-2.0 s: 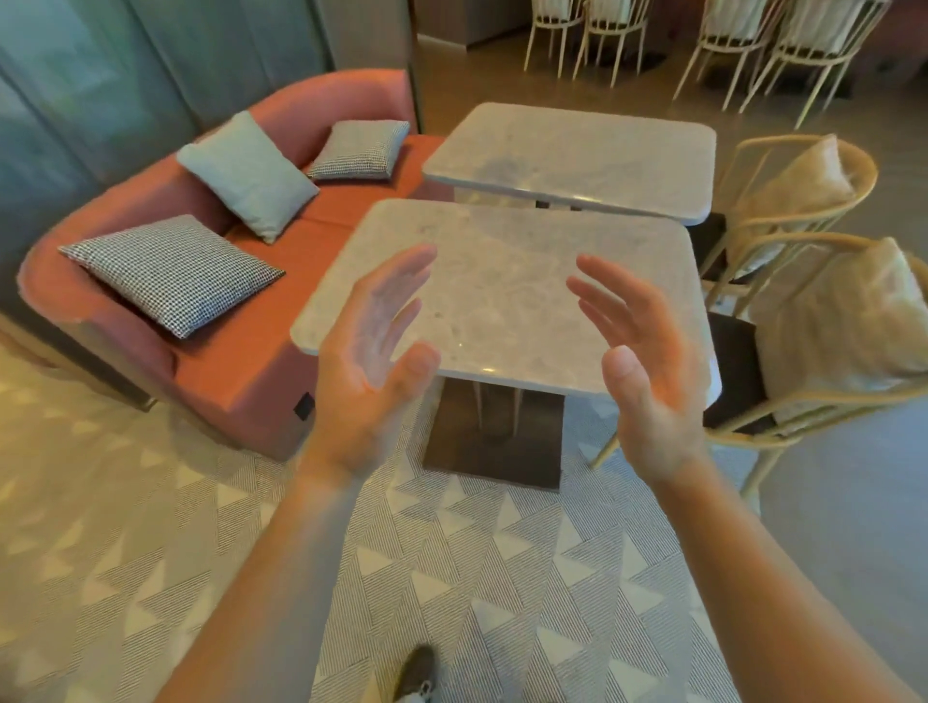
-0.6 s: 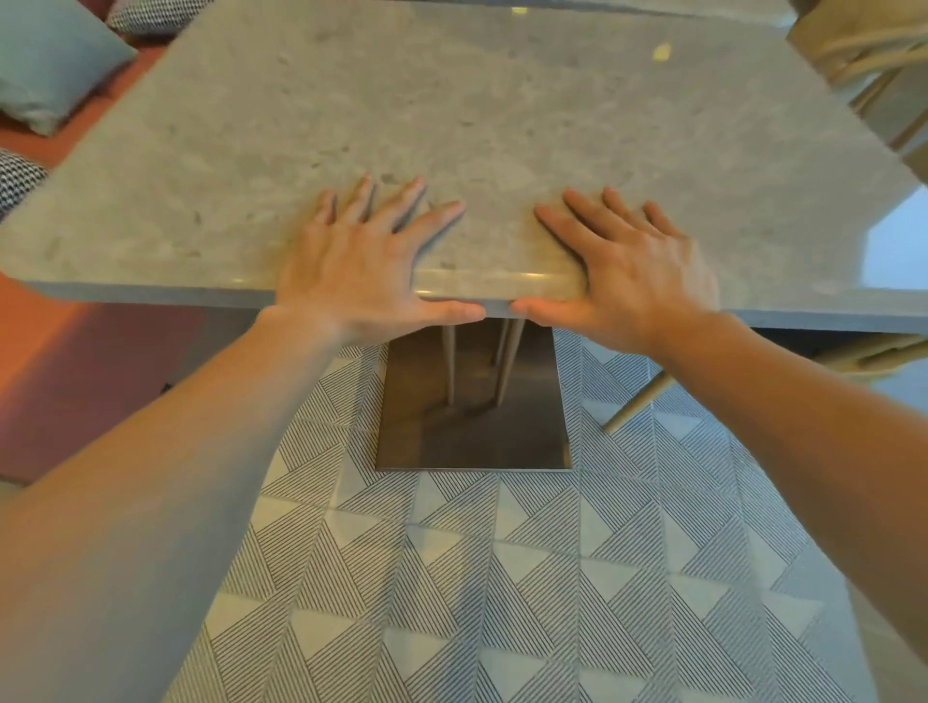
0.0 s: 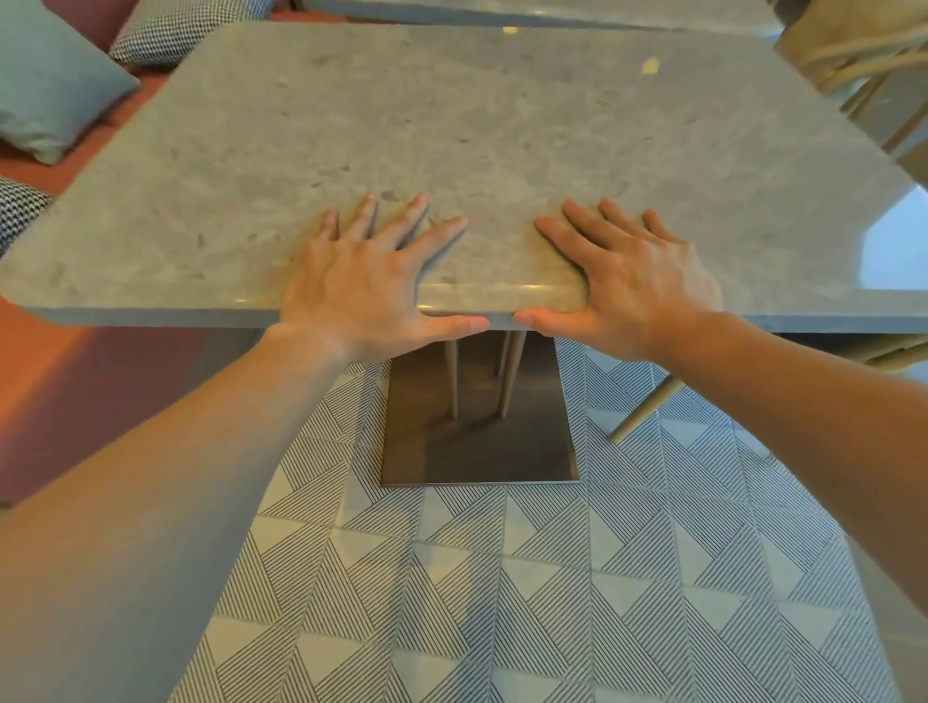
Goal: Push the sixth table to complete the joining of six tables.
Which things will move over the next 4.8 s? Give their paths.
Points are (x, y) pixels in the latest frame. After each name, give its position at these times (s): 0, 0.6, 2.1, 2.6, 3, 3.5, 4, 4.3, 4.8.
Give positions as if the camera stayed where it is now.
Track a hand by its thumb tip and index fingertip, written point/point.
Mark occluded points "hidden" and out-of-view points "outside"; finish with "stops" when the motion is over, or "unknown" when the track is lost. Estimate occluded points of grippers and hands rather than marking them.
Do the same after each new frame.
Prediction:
grey marble-top table: (493, 152) (491, 153) (486, 136) (478, 131) (475, 124) (467, 118) (453, 112) (479, 115) (492, 95)
left hand: (488, 319)/(462, 207) (487, 316)/(460, 208) (448, 278)/(433, 181) (442, 270)/(429, 176) (416, 255)/(412, 164) (399, 239)/(400, 156) (383, 232)/(389, 150) (426, 242)/(423, 161) (688, 279)/(694, 192)
right hand: (517, 308)/(537, 214) (518, 306)/(535, 213) (475, 271)/(507, 188) (469, 262)/(504, 180) (442, 250)/(484, 173) (425, 235)/(470, 164) (408, 228)/(459, 159) (444, 236)/(487, 167) (687, 269)/(701, 196)

